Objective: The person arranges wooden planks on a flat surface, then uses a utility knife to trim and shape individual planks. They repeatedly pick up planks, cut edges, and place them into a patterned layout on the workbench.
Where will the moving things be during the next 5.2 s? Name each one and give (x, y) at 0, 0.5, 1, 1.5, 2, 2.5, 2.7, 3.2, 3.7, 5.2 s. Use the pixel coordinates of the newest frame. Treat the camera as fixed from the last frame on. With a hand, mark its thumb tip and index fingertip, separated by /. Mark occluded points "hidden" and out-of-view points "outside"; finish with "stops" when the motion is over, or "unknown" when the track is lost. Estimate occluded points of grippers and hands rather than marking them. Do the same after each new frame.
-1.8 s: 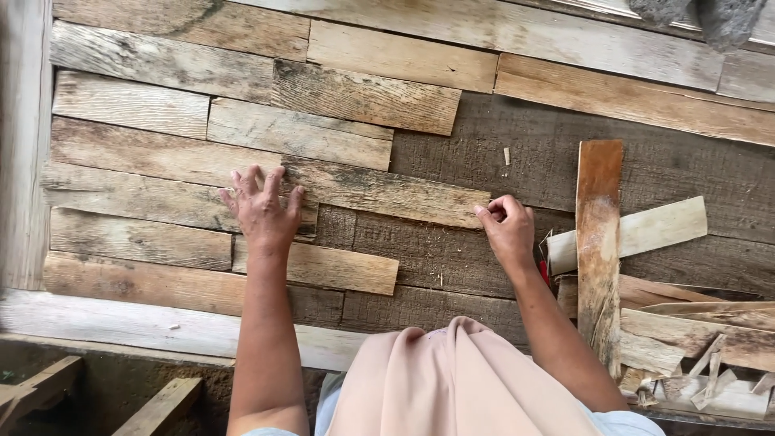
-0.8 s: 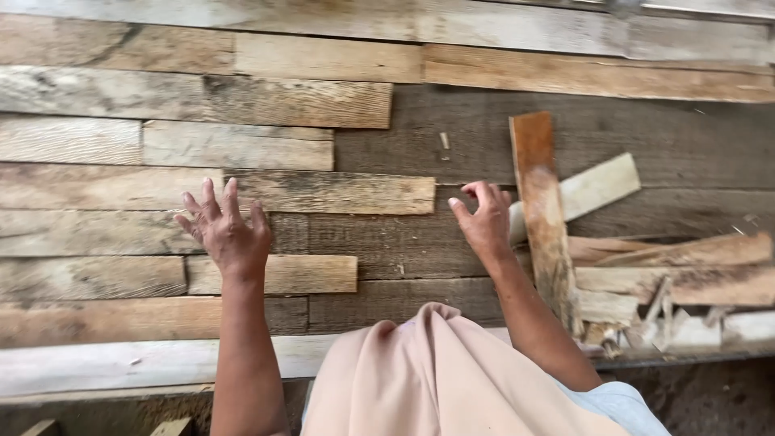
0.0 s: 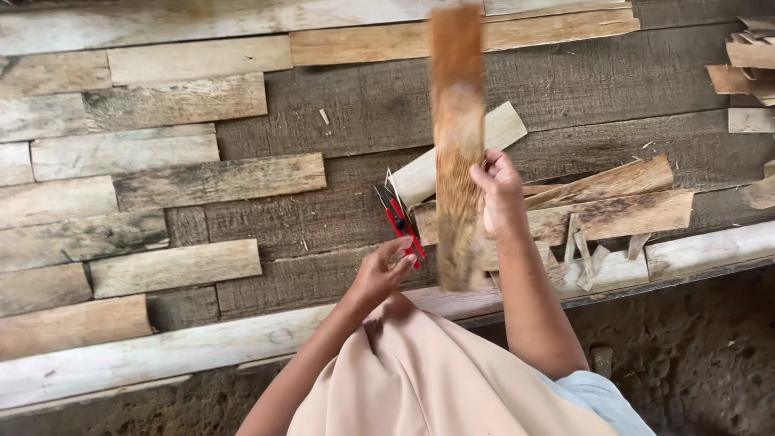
orange-brown streaked plank: (459, 148) (485, 181) (435, 159) (275, 177) (283, 198) (409, 115) (417, 101) (401, 99) (396, 96) (373, 167)
left hand: (417, 259)/(413, 240) (367, 240)/(362, 224) (325, 249)/(324, 236) (308, 227)/(297, 207) (305, 225)/(295, 209) (277, 172)/(266, 150) (267, 150)/(260, 121) (267, 131)/(262, 98) (279, 116)/(265, 95) (372, 188)/(369, 159)
right hand: (465, 170)/(477, 153) (537, 157)/(544, 157) (454, 181)/(457, 167) (380, 244)/(378, 226) (412, 199)/(419, 184) (513, 106)/(525, 88) (514, 85)/(525, 70) (492, 74)/(500, 55) (484, 66)/(491, 48) (535, 261)/(540, 241)

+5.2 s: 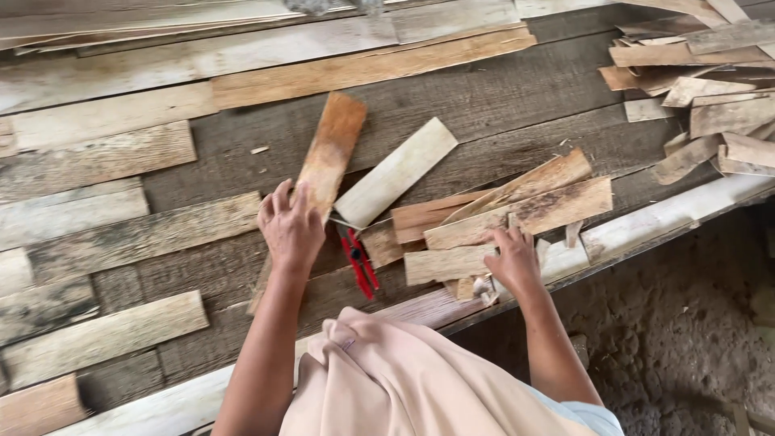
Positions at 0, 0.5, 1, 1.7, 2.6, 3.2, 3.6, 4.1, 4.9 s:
orange-brown streaked plank: (312, 194) (334, 198) stops
bunch of brown wood strips: (509, 208) (514, 205) (511, 159) (496, 164) stops
short tan wood piece: (448, 264) (455, 264) (502, 229) (490, 221) (514, 217) (488, 208) (556, 201) (599, 202) (682, 169)
bunch of small wood scraps: (475, 288) (475, 288) (475, 288) (480, 264) (510, 258) (514, 277) (488, 234) (559, 228) (619, 201)
left hand: (314, 215)/(306, 186) (464, 245)/(439, 195) (448, 194)/(441, 173) (472, 287)/(462, 272) (519, 288)/(511, 278) (508, 291)/(506, 279) (495, 262)/(486, 248) (504, 271)/(504, 252) (596, 201)/(595, 198)
right hand: (486, 262)/(487, 242) (471, 277)/(476, 253) (515, 256)/(528, 249) (502, 246)/(508, 228) (519, 253)/(528, 237) (501, 237)/(504, 219) (555, 240)/(548, 229) (569, 234)/(566, 214) (627, 200)/(632, 188)

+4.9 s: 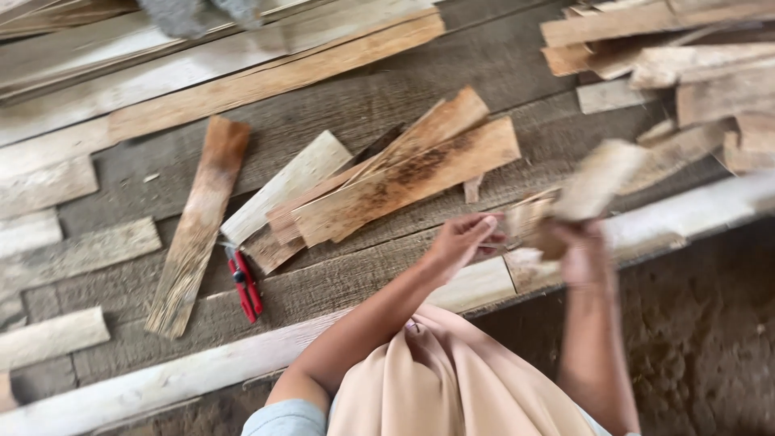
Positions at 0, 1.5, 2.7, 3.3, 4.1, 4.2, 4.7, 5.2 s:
orange-brown streaked plank: (199, 226) (192, 226) (143, 219) (282, 175) (283, 169) stops
pale cream plank: (286, 187) (286, 187) (299, 197) (400, 94) (302, 154) (297, 151) (298, 153) (306, 159)
red utility knife: (243, 283) (243, 283) (278, 195) (427, 89) (341, 155) (341, 160) (346, 141) hidden
bunch of brown wood strips: (397, 176) (488, 172) (506, 172) stops
left hand: (495, 222)/(501, 217) (220, 251)/(177, 224) (134, 256)/(121, 238) (274, 171)/(281, 154) (296, 170)/(284, 133) (309, 166)/(291, 131) (307, 170)/(296, 131) (316, 176)/(307, 142)
right hand: (539, 220)/(555, 204) (433, 189)/(421, 157) (296, 196)/(284, 193) (396, 107)/(424, 98) (335, 176)/(345, 166) (333, 179)/(345, 164) (336, 138)/(345, 136) (322, 147)/(314, 118)

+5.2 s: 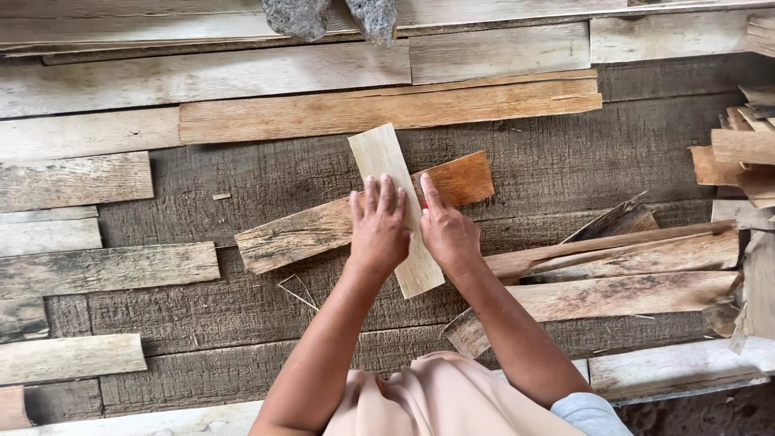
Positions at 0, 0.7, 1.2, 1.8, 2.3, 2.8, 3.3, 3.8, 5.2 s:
right hand: (427, 214)/(424, 177) (418, 216)/(416, 182) (448, 251)/(442, 217) (419, 209)/(415, 177) (417, 216)/(414, 183) (439, 258)/(432, 216) (428, 215)/(424, 181) (418, 214)/(413, 182) (425, 207)/(437, 201)

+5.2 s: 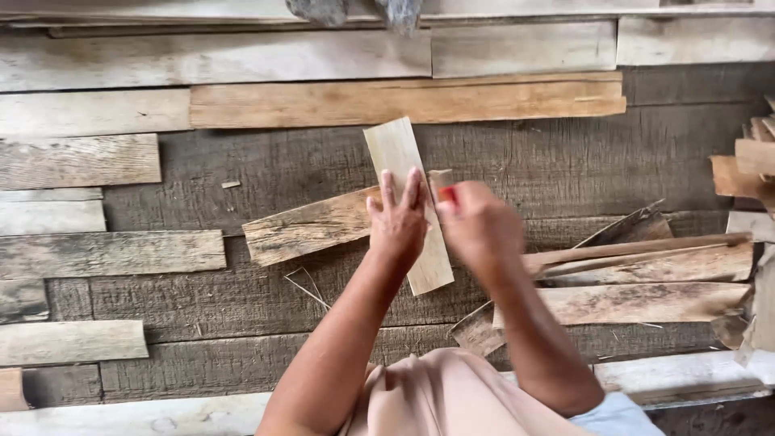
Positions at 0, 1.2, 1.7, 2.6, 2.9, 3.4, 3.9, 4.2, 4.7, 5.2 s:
orange-brown streaked plank: (339, 223) (339, 223) (339, 223) (313, 245) (295, 239) (321, 253) (344, 243) (352, 224) (350, 210) (349, 212)
pale cream plank: (408, 206) (407, 206) (407, 207) (413, 207) (483, 237) (504, 287) (510, 234) (498, 192) (418, 194) (417, 195)
red utility knife: (447, 196) hidden (453, 242) (427, 246) (516, 279) (557, 322) (558, 296) (536, 263) (443, 248) (429, 246)
left hand: (425, 229)/(421, 185) (420, 226)/(419, 187) (423, 229)/(420, 191) (343, 244)/(345, 196) (330, 241)/(344, 185) (331, 256)/(388, 224) (378, 245)/(341, 198) (364, 252)/(386, 194) (350, 240)/(389, 201) (418, 200)/(416, 169)
right hand: (442, 204)/(454, 199) (436, 219)/(440, 212) (459, 258)/(459, 251) (408, 274)/(451, 219) (484, 298)/(533, 253) (539, 359)/(549, 299) (522, 317)/(552, 267) (495, 280)/(534, 237) (428, 267)/(454, 225) (419, 262)/(444, 220)

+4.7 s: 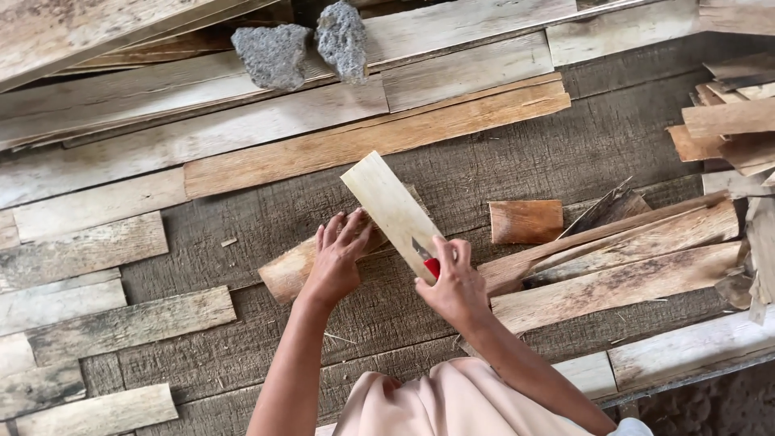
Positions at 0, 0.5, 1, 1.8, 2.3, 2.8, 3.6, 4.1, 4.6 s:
red utility knife: (430, 263) (418, 264) (458, 225) (408, 196) (418, 211) (430, 229) (412, 203) (414, 205) (429, 230)
left hand: (344, 272)/(373, 230) (398, 224)/(390, 196) (404, 232)/(395, 197) (404, 239)/(399, 199) (415, 236)/(400, 198) (413, 236)/(400, 199) (411, 239)/(399, 199) (411, 235)/(399, 200) (415, 231)/(399, 198)
right hand: (420, 283)/(436, 240) (412, 281)/(428, 237) (447, 227)/(454, 224) (411, 209)/(417, 203) (418, 232)/(429, 222) (434, 246)/(441, 241) (413, 213)/(419, 210) (417, 220)/(422, 215) (429, 245)/(436, 245)

